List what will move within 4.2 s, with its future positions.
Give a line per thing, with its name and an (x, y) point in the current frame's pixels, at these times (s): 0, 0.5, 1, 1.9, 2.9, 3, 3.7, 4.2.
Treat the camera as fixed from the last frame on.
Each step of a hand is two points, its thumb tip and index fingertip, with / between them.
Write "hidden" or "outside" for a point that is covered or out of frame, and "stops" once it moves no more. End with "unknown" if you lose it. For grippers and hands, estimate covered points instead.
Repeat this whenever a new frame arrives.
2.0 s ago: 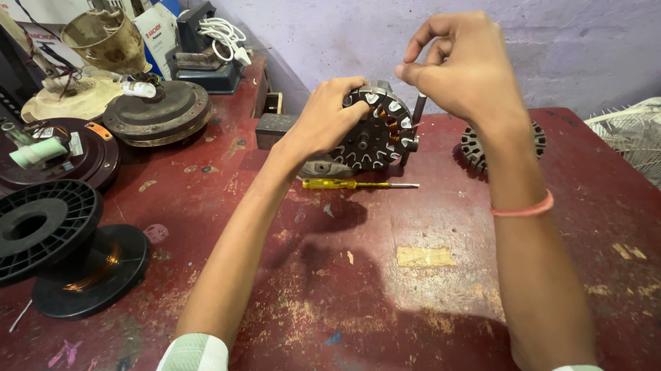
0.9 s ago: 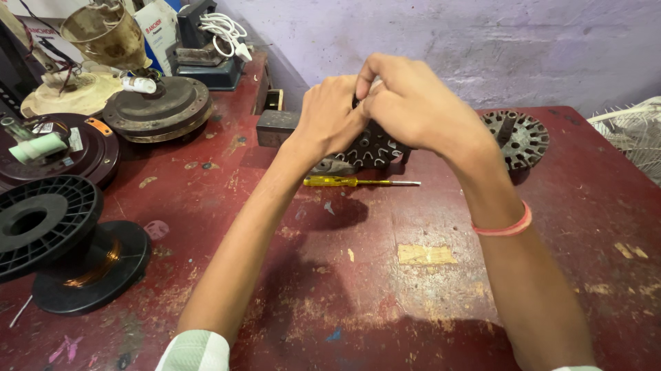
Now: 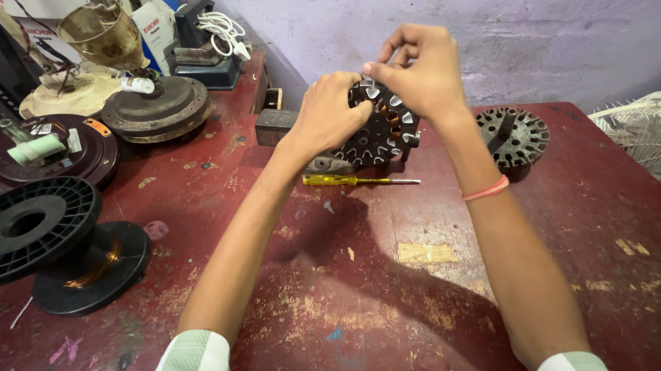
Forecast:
thin copper wire: (366, 72) (382, 82) (395, 86) (408, 63) (389, 86) (386, 94) (370, 122) (366, 127)
left hand: (364, 104)/(360, 97) (364, 95)/(355, 99) (363, 95)/(365, 89) (366, 98)/(366, 90) (367, 98)/(377, 91) (368, 95)/(371, 91) (372, 103)/(373, 90) (380, 108)/(367, 92)
right hand: (372, 66)/(385, 63) (386, 81)/(390, 78) (402, 82)/(406, 70) (421, 62)/(420, 48) (410, 84)/(394, 81) (405, 82)/(388, 84) (387, 110)/(370, 114) (380, 120)/(369, 122)

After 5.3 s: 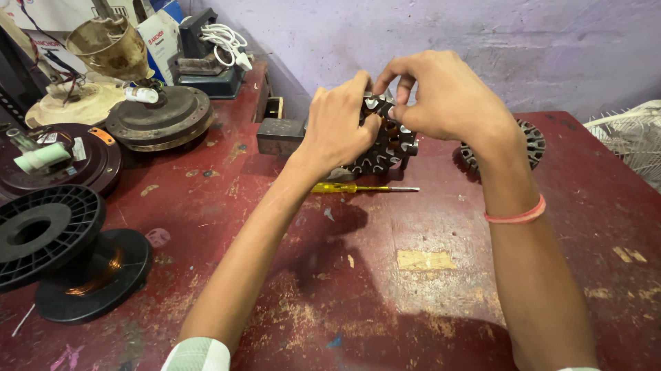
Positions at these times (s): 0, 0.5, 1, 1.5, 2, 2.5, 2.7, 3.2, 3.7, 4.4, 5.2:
thin copper wire: (390, 112) (379, 99) (368, 94) (362, 92) (352, 87) (367, 85) (369, 85) (365, 86) (370, 81) (388, 75) (388, 79)
left hand: (374, 118)/(364, 95) (370, 116)/(364, 94) (364, 114)/(367, 91) (365, 111)/(369, 85) (365, 114)/(370, 74) (367, 115)/(364, 80) (365, 114)/(364, 83) (364, 114)/(361, 85) (364, 114)/(364, 87) (366, 114)/(367, 88) (368, 114)/(376, 95)
right hand: (407, 104)/(382, 87) (386, 96)/(375, 91) (375, 85)/(364, 89) (366, 92)/(364, 92) (354, 87)/(358, 77) (358, 76)/(364, 70) (359, 75)/(366, 72) (361, 76)/(367, 72) (372, 71)/(379, 71) (393, 64)/(403, 71) (398, 48)/(404, 59)

